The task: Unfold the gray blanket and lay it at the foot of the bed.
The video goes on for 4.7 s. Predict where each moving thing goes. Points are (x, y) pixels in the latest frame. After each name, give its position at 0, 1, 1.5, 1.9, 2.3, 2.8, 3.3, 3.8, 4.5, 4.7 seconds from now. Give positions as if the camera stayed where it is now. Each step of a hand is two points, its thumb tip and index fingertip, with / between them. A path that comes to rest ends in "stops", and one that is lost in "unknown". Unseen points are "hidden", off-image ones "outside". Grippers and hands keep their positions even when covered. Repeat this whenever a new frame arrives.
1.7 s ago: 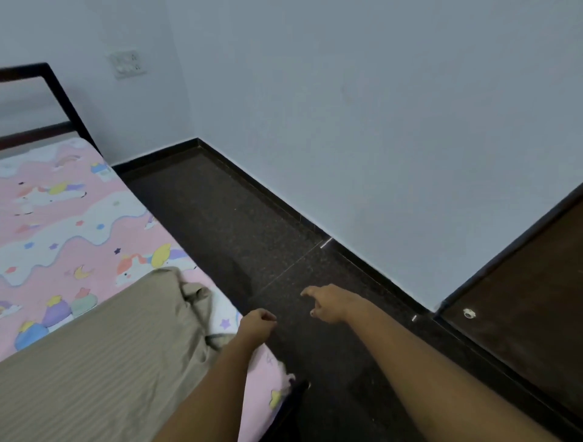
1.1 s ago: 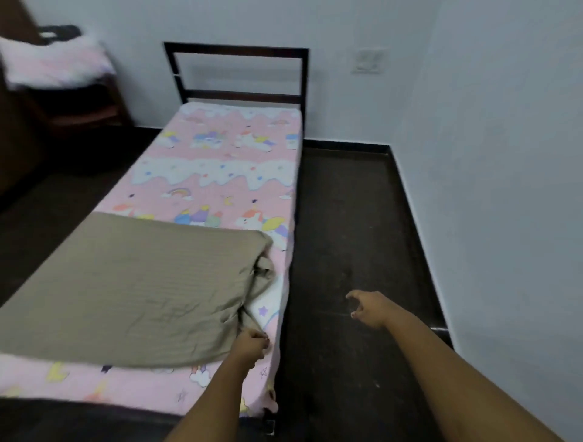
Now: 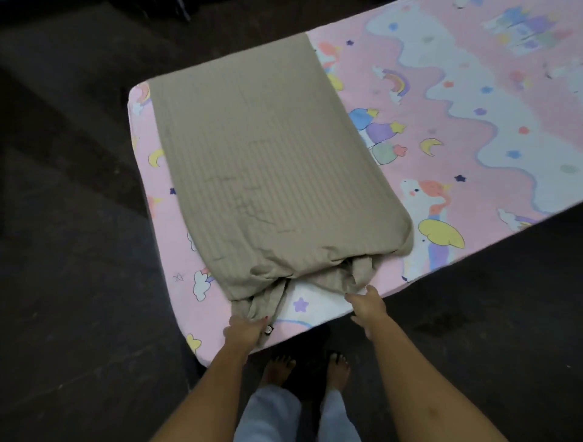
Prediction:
gray striped blanket: (269, 169) (296, 228) (304, 246) (302, 236) (295, 231) (287, 190) stops
left hand: (269, 317)/(240, 323) outside outside outside outside outside outside outside outside outside
right hand: (346, 296)/(363, 287) (480, 380)/(475, 369) unknown

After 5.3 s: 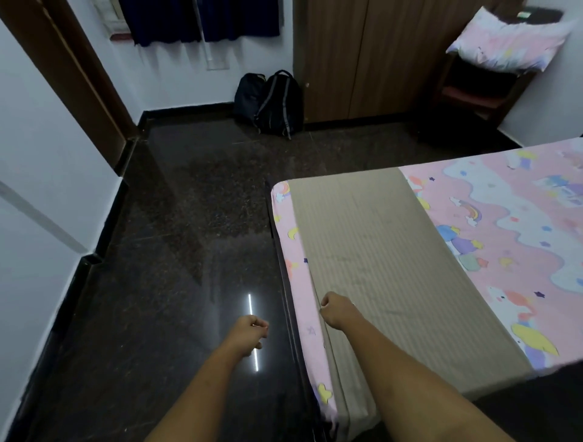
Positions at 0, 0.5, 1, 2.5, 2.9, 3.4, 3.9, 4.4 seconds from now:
gray striped blanket: (387, 273) (387, 273) (387, 273) (387, 273) (381, 259) (386, 259) (384, 257) (377, 257)
left hand: (265, 330)/(268, 328) (232, 236)/(235, 233) (244, 188)/(247, 188) (298, 184)/(293, 193) (289, 187)/(291, 187) (291, 184)/(296, 185) (290, 178)/(294, 176) (282, 181)/(292, 177)
right hand: (326, 307)/(324, 302) (303, 258)/(306, 258) (293, 227)/(294, 227) (294, 203)/(301, 199) (296, 196)/(300, 194) (296, 202)/(296, 201) (295, 199)/(296, 198) (288, 198)/(287, 198)

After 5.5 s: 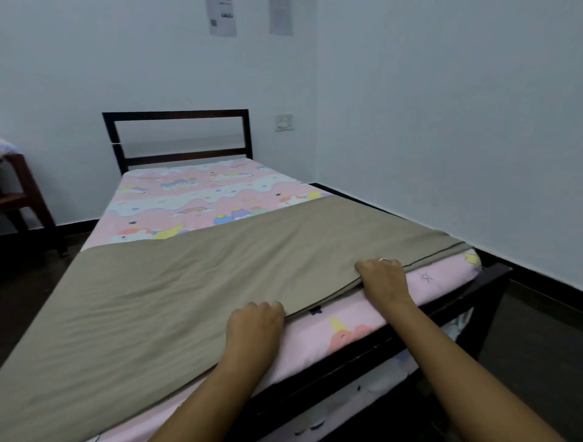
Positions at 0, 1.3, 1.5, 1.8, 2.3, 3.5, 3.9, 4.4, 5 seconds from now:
gray striped blanket: (223, 278) (245, 279) (251, 277) (253, 276) (261, 266) (260, 275) stops
left hand: (267, 313)/(273, 311) (354, 313)/(338, 291) (358, 297)/(363, 291) (382, 300)/(385, 290) (385, 308)/(401, 299) (204, 287)/(212, 282) (159, 334)/(156, 321) (9, 411)/outside outside
right hand: (378, 291)/(369, 289) (437, 293)/(430, 285) (440, 257)/(433, 257) (453, 246)/(447, 247) (470, 243)/(464, 243) (217, 301)/(219, 285) (241, 309)/(244, 295) (10, 423)/(23, 388) (253, 287)/(266, 272)

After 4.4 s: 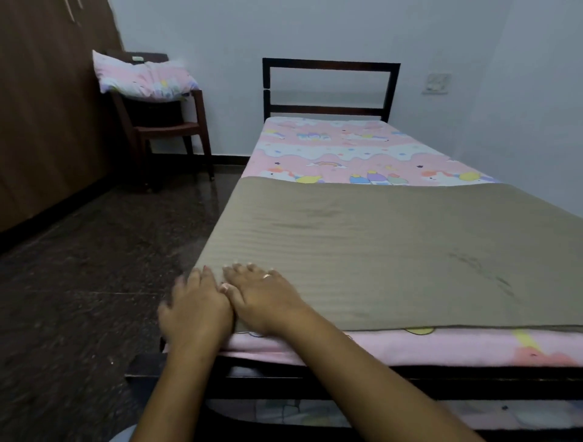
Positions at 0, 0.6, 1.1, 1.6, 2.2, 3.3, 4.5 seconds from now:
left hand: (218, 280)/(210, 260) (209, 284)/(208, 259) (228, 278)/(224, 262) (233, 270)/(224, 272) (250, 213)/(242, 206) (244, 209)/(234, 194) (249, 208)/(247, 191)
right hand: (221, 289)/(223, 267) (398, 255)/(411, 244) (229, 257)/(222, 243) (349, 222)/(361, 215) (283, 212)/(282, 202) (302, 193)/(305, 190) (374, 193)/(383, 194)

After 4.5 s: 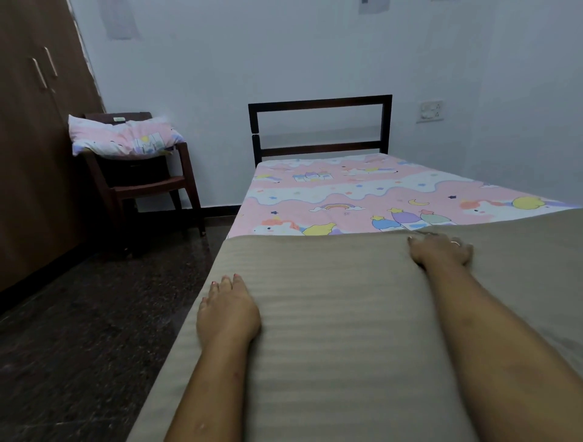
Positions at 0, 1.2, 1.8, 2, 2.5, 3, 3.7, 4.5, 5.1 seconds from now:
left hand: (234, 293)/(230, 264) (452, 413)/(434, 363) outside outside outside/(569, 407) (555, 417)/(485, 360) (463, 312)/(422, 286) (454, 302)/(422, 265) (446, 303)/(409, 277)
right hand: (416, 242)/(427, 241) (525, 438)/(491, 371) outside outside outside/(533, 387) outside outside (458, 266)/(449, 250) (525, 252)/(537, 246)

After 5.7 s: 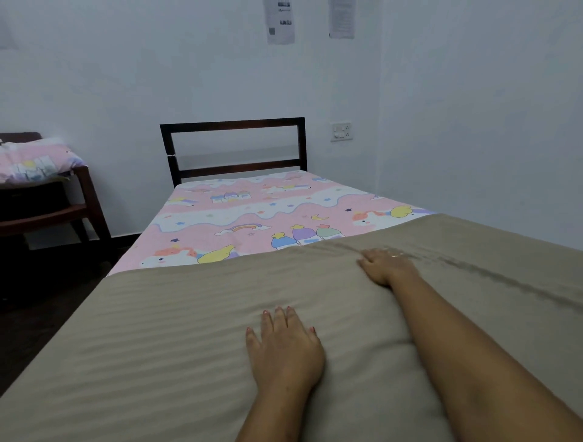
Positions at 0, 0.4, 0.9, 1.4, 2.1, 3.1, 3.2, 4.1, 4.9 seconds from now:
left hand: (305, 319)/(285, 297) (308, 318)/(289, 298) (306, 319)/(288, 295) (322, 335)/(305, 309) outside/(461, 397) (464, 380)/(429, 332) (461, 371)/(431, 326) (460, 317)/(423, 284) (425, 326)/(406, 326)
right hand: (358, 259)/(361, 251) (257, 283)/(254, 270) (365, 251)/(376, 249) (415, 314)/(408, 292) outside (460, 369)/(437, 335) (462, 363)/(436, 331) (541, 268)/(536, 256) (528, 264)/(520, 255)

